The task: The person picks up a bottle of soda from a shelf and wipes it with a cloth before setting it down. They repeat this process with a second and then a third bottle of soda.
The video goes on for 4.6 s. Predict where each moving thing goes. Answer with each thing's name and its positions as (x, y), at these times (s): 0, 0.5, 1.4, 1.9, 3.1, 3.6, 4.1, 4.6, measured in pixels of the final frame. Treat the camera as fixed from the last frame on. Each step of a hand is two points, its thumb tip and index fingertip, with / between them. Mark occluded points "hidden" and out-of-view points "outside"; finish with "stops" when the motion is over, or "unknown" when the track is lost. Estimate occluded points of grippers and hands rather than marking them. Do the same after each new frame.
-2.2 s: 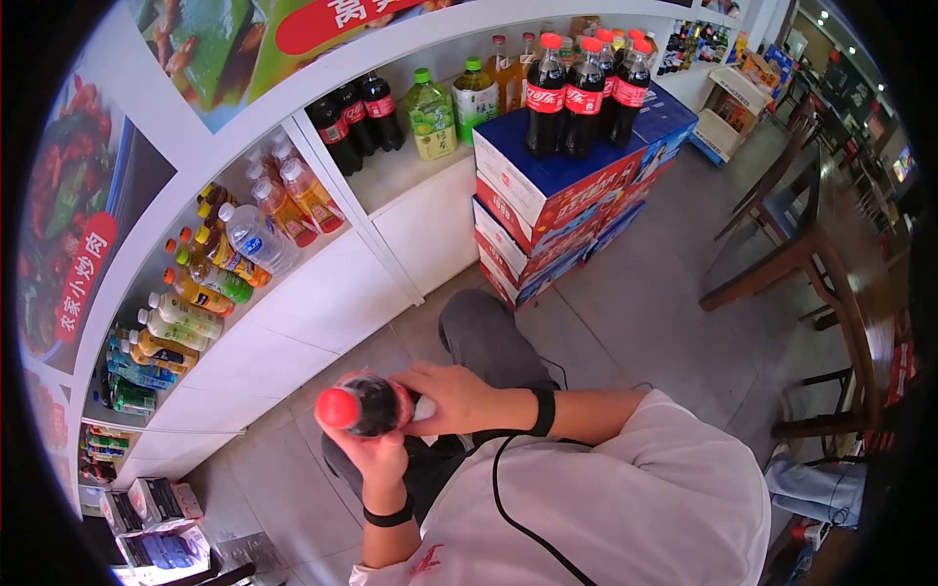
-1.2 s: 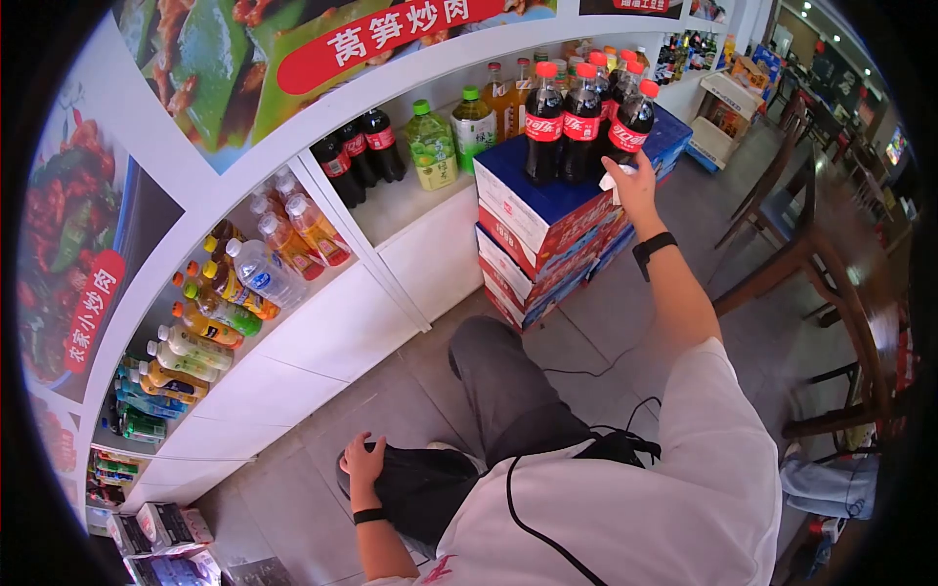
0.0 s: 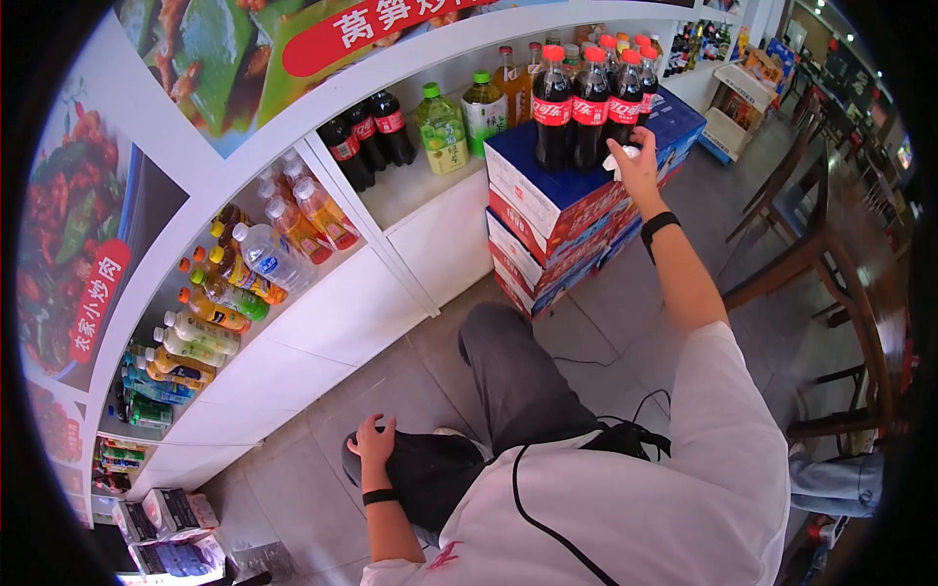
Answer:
cola bottle with red cap and label: (347, 151) (347, 151) (347, 151) (362, 153) (404, 435) (383, 439) (381, 443) (421, 453)
white wiping cloth: (617, 158) (618, 163) (461, 184) hidden (416, 383) (359, 448) (368, 443) (371, 427)
left hand: (394, 421)/(381, 418) (392, 423)/(380, 420) (397, 422)/(384, 418) (398, 418)/(385, 412) (419, 450)/(395, 409) (354, 450)/(362, 412) (339, 458)/(348, 413) (366, 455)/(406, 418)
right hand: (609, 142)/(634, 129) (618, 140)/(636, 134) (461, 152)/(454, 144) (324, 126)/(322, 115) (423, 371)/(397, 348) (388, 462)/(359, 456) (385, 457)/(363, 443) (373, 424)/(364, 413)

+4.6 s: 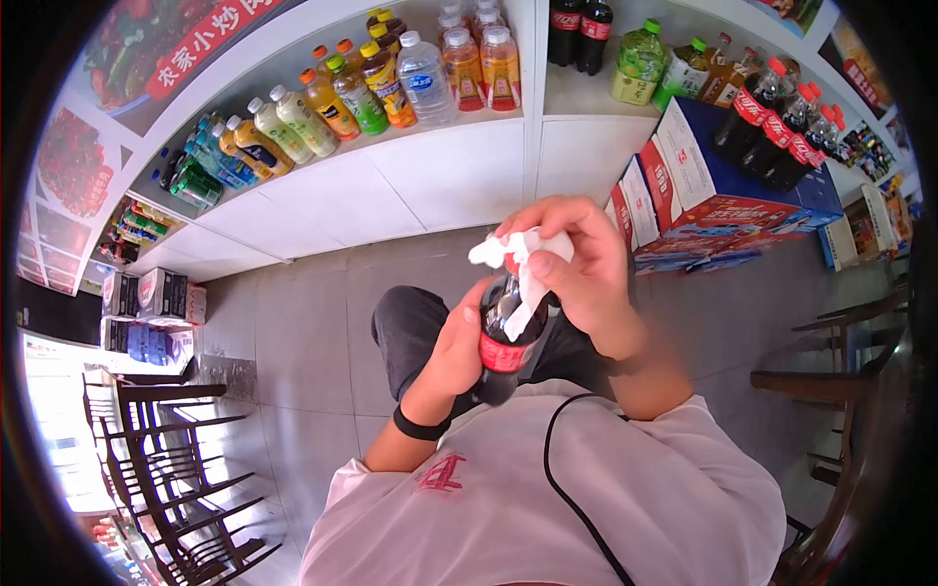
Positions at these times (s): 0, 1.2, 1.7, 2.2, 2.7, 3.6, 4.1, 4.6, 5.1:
cola bottle with red cap and label: (509, 330) (509, 331) (481, 284) (482, 299) (486, 306) (488, 314) (482, 314) (493, 335) (503, 334)
white wiping cloth: (525, 264) (520, 278) (459, 294) (471, 272) (475, 258) (489, 264) (505, 260) (520, 279) (518, 289)
left hand: (464, 300)/(516, 286) (471, 301)/(507, 279) (443, 283)/(475, 260) (448, 286)/(474, 260) (436, 277)/(480, 257) (432, 282)/(479, 266) (419, 283)/(476, 264) (426, 304)/(519, 296) (454, 292)/(509, 271)
right hand: (531, 260)/(526, 245) (533, 273)/(511, 254) (468, 338)/(450, 316) (475, 317)/(458, 300) (494, 300)/(477, 282) (507, 293)/(497, 274) (513, 289)/(500, 256) (544, 269)/(469, 253) (512, 312)/(482, 282)

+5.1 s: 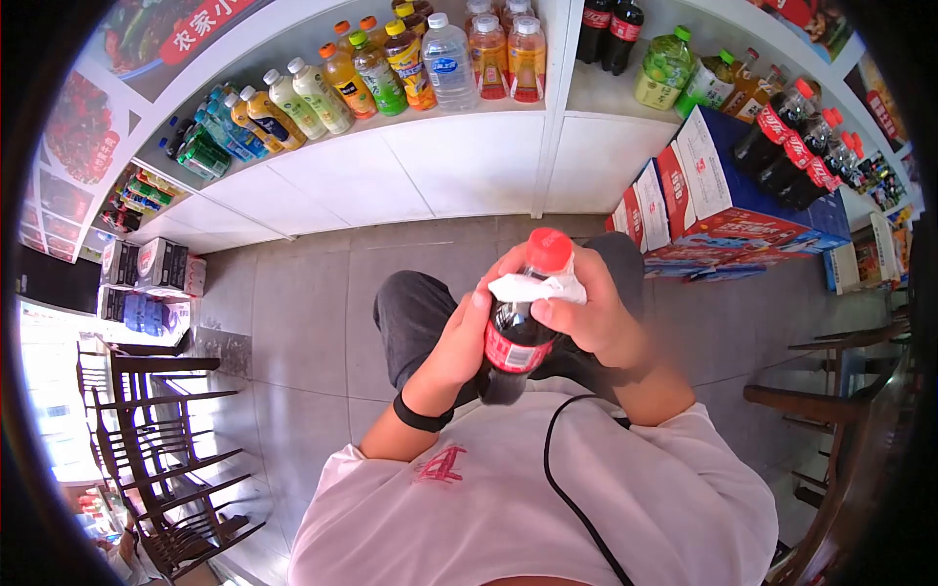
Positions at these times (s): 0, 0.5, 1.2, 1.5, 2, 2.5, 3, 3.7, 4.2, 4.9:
cola bottle with red cap and label: (519, 330) (514, 298) (507, 297) (512, 293) (514, 304) (517, 324) (510, 313) (471, 280) (426, 241) (442, 235)
white wiping cloth: (541, 286) (533, 262) (522, 270) (526, 298) (538, 306) (547, 334) (556, 307) (523, 265) (476, 298) (448, 242)
left hand: (472, 283)/(526, 265) (545, 330)/(514, 265) (542, 321)/(510, 274) (541, 327)/(509, 285) (539, 354)/(527, 274) (533, 383)/(540, 297) (547, 367)/(525, 265) (435, 298)/(493, 250) (371, 248)/(451, 224) (395, 245)/(445, 211)
right hand: (533, 309)/(504, 275) (530, 255)/(499, 229) (527, 252)/(502, 206) (510, 297)/(502, 208) (526, 306)/(487, 226) (526, 374)/(488, 275) (547, 288)/(514, 229) (521, 284)/(525, 230) (498, 337)/(475, 315) (489, 294)/(461, 253)

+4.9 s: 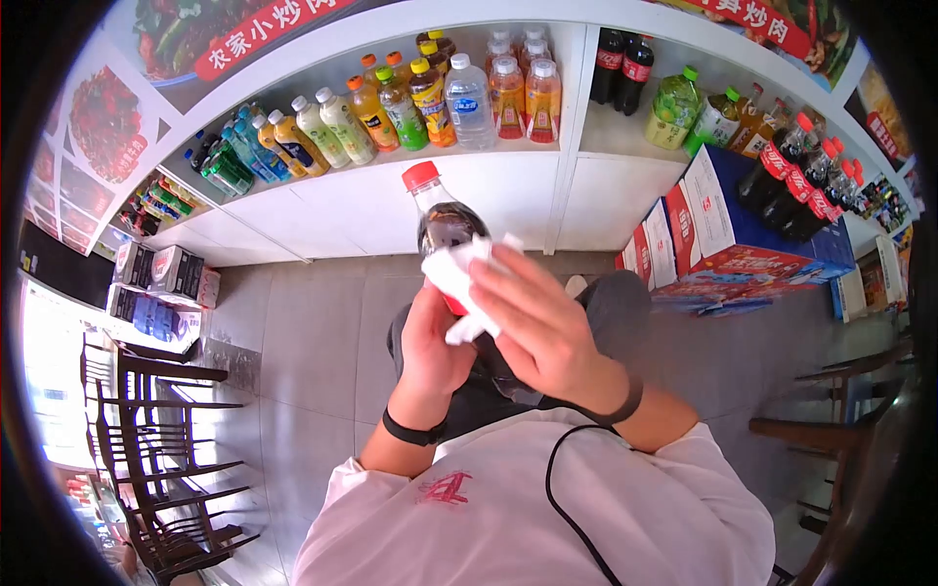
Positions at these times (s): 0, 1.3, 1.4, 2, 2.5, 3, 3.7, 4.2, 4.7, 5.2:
cola bottle with red cap and label: (462, 271) (456, 268) (448, 270) (445, 269) (489, 275) (459, 271) (470, 274) (460, 270) (461, 271) (527, 297)
white wiping cloth: (467, 278) (485, 332) (489, 352) (523, 353) (511, 288) (531, 352) (555, 329) (519, 346) (528, 336) (563, 332)
left hand: (418, 278)/(465, 249) (436, 268)/(464, 249) (426, 262)/(456, 240) (412, 267)/(456, 242) (488, 283)/(474, 234) (417, 257)/(463, 241) (426, 251)/(476, 240) (432, 248)/(455, 238) (471, 268)/(434, 234) (557, 311)/(504, 260)
right hand: (503, 326)/(480, 289) (509, 362)/(491, 340) (507, 383)/(491, 364) (518, 388)/(518, 377) (513, 332)/(512, 317) (515, 404)/(527, 365) (561, 353)/(561, 325) (525, 376)/(511, 348) (547, 313)/(516, 315) (540, 347)/(565, 294)

